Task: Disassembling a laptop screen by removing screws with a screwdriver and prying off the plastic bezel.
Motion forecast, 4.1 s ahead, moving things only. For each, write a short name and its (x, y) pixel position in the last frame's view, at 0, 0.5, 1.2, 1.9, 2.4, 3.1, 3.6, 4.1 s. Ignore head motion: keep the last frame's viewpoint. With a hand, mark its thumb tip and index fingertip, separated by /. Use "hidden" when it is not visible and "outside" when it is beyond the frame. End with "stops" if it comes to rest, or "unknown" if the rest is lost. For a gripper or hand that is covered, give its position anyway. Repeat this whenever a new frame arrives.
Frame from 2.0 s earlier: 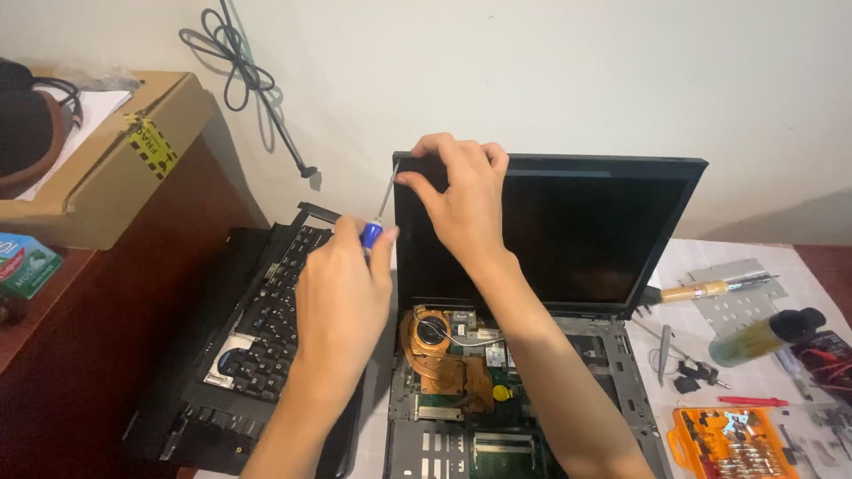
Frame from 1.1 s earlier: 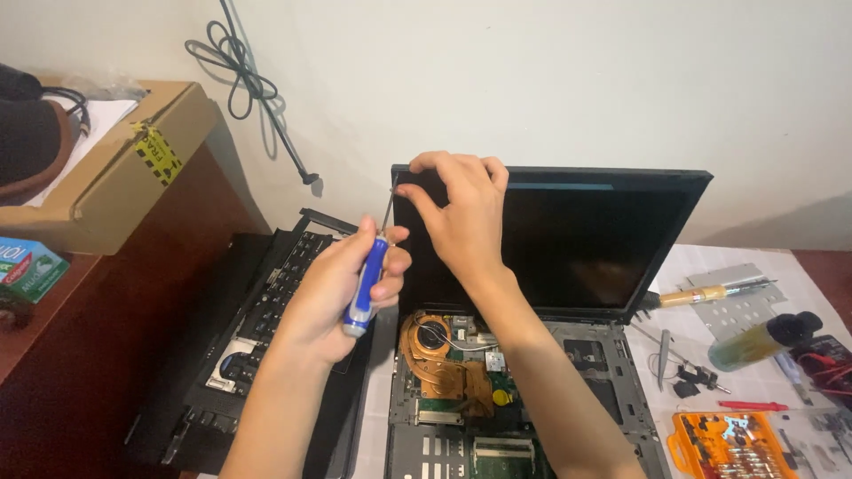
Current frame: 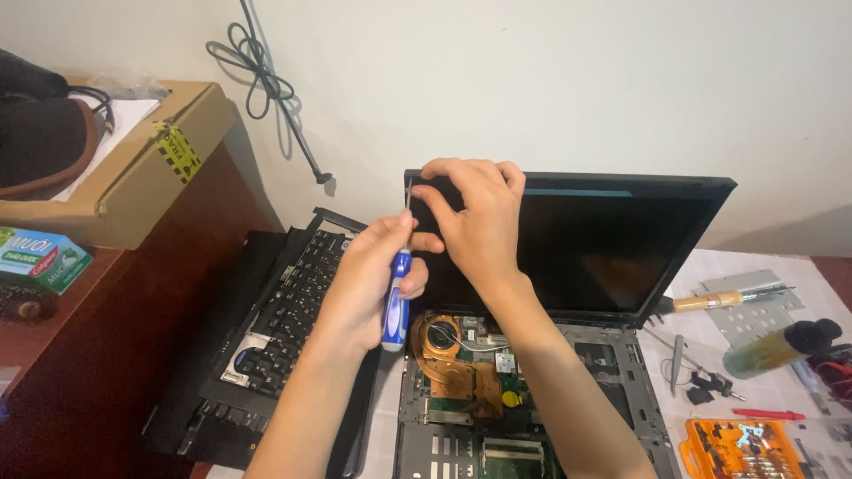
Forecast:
blue and grey screwdriver: (399, 273) (398, 274) (390, 281) (393, 278) (391, 277) (384, 288) (324, 282) (334, 282)
left hand: (405, 214)/(418, 221) (411, 205)/(421, 227) (395, 208)/(423, 208) (411, 203)/(414, 208) (403, 195)/(423, 216) (398, 199)/(417, 189) (338, 213)/(341, 204) (348, 236)/(348, 226)

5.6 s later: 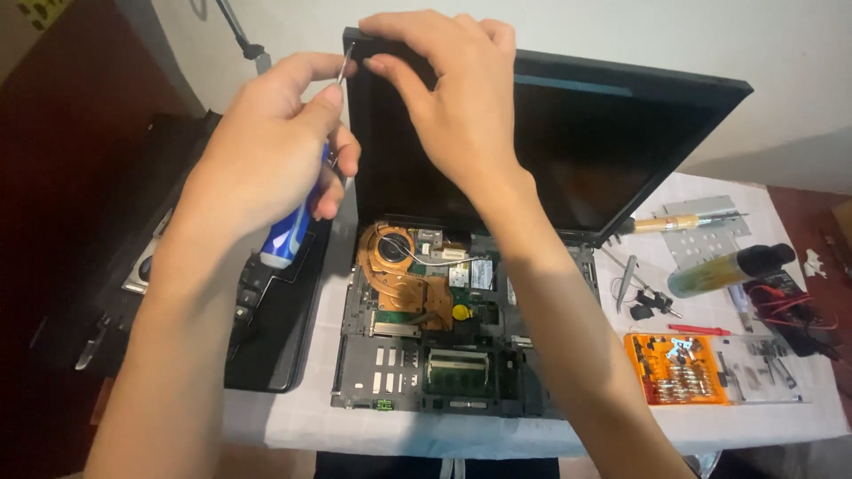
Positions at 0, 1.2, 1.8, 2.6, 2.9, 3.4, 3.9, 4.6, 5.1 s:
left hand: (328, 94)/(363, 70) (348, 75)/(368, 98) (361, 77)/(371, 102) (355, 67)/(390, 84) (358, 65)/(366, 96) (352, 62)/(372, 92) (365, 75)/(375, 85) (346, 65)/(373, 82) (341, 47)/(349, 65)

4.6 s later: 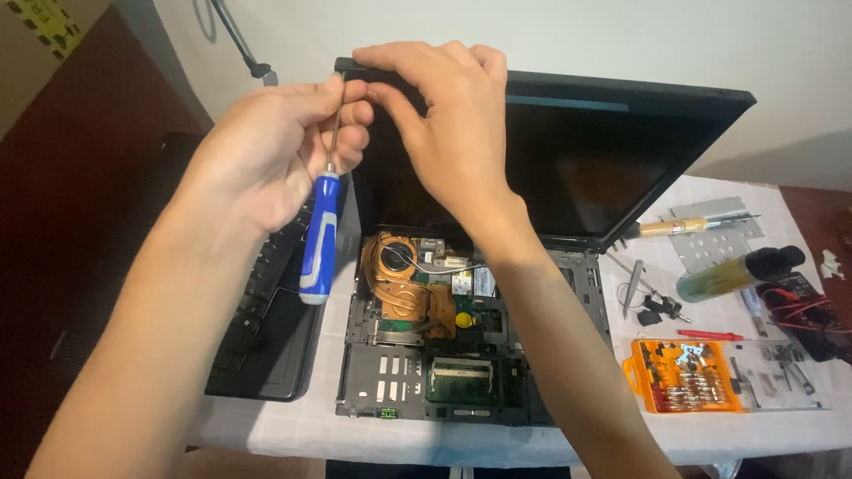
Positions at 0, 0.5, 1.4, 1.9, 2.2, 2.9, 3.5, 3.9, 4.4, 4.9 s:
blue and grey screwdriver: (325, 202) (314, 203) (218, 171) (228, 159) (227, 159) (238, 178) (261, 196) (300, 217) (344, 241) (376, 250)
partly disassembled black laptop with screen: (501, 221) (503, 220) (489, 206) (496, 207) stops
left hand: (341, 80)/(367, 96) (335, 64)/(343, 81) (326, 72)/(329, 59) (332, 62)/(337, 61) (323, 64)/(338, 61) (323, 56)/(330, 66) (333, 69)/(329, 68) (344, 72)/(334, 76) (355, 97)/(363, 105) (429, 130)/(434, 134)
right hand: (375, 83)/(356, 60) (369, 82)/(359, 62) (359, 69)/(351, 44) (366, 69)/(356, 48) (367, 69)/(355, 47) (369, 71)/(355, 50) (367, 70)/(355, 50) (369, 67)/(355, 49) (372, 74)/(360, 40) (446, 56)/(440, 31)

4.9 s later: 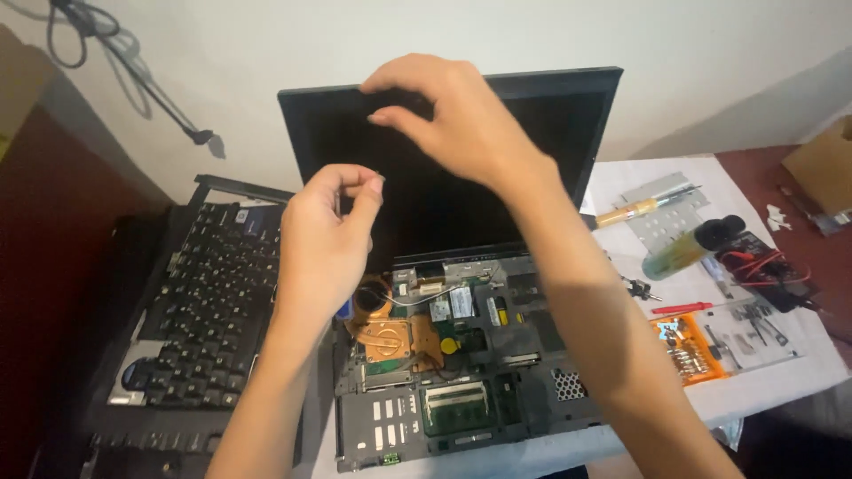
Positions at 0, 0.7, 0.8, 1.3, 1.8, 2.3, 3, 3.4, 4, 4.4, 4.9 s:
blue and grey screwdriver: (345, 307) (517, 292) (531, 291) (490, 307) (344, 296) (336, 295) (365, 242) (520, 275) (540, 206) (567, 202) (581, 201)
partly disassembled black laptop with screen: (453, 239) (483, 235) (488, 236) (497, 242) (481, 239) (462, 242) (459, 241) stops
left hand: (373, 183)/(379, 184) (623, 309)/(618, 312) (642, 308)/(654, 308) (591, 284)/(600, 310) (335, 194)/(341, 219) (322, 197)/(330, 199) (405, 267)/(383, 286) (512, 291)/(527, 264) (550, 210)/(540, 192) (583, 200)/(571, 192) (602, 205)/(583, 196)
right hand: (374, 114)/(364, 91) (493, 97)/(481, 75) (495, 98)/(480, 70) (514, 119)/(524, 91) (544, 101)/(551, 93) (608, 172)/(568, 195) (597, 173)/(575, 214) (590, 168)/(575, 214) (584, 168)/(565, 204) stops

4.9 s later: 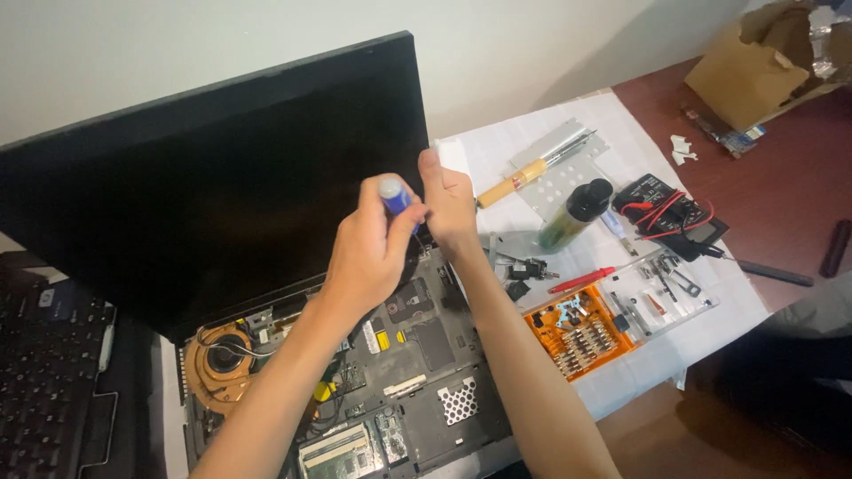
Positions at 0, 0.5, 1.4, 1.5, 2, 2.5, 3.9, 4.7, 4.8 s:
blue and grey screwdriver: (401, 205) (434, 194) (407, 202) (396, 207) (386, 236) (419, 208) (416, 194) stops
left hand: (423, 206)/(407, 196) (454, 203)/(438, 189) (430, 214)/(413, 196) (425, 215)/(410, 200) (413, 238)/(397, 222) (444, 228)/(424, 207) (430, 212)/(424, 178) stops
right hand: (429, 148)/(415, 197) (416, 169)/(416, 198) (424, 147)/(406, 199) (428, 148)/(408, 197) (428, 152)/(409, 193) (416, 150)/(403, 197) (415, 140)/(396, 154) (408, 136)/(398, 168) (408, 137)/(398, 170)

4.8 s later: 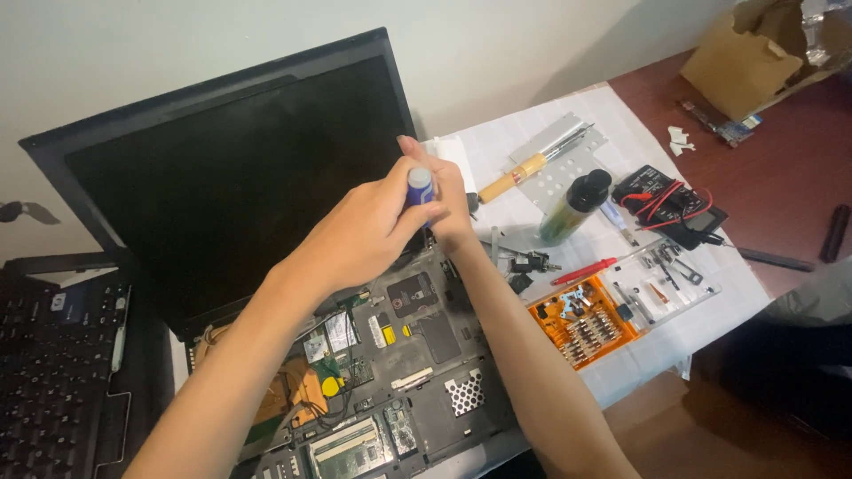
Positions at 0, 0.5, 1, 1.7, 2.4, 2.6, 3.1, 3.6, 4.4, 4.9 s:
blue and grey screwdriver: (421, 192) (416, 191) (407, 197) (418, 209) (411, 206) (400, 209) (416, 202) (424, 211) (436, 224) (422, 198)
left hand: (436, 206)/(427, 178) (436, 207)/(425, 187) (438, 213)/(405, 195) (425, 194)/(429, 180) (417, 222)/(424, 213) (418, 205)/(396, 204) (437, 204)/(425, 178) (410, 209)/(430, 202) (443, 244)/(440, 231) (435, 234)/(451, 141)
right hand: (409, 133)/(400, 167) (403, 130)/(395, 171) (395, 137)/(385, 175) (407, 149)/(393, 142) (403, 143)/(405, 187) (402, 136)/(397, 180) (406, 146)/(414, 183) (406, 141)/(407, 164) (405, 135)/(432, 181) (398, 167)/(409, 138)

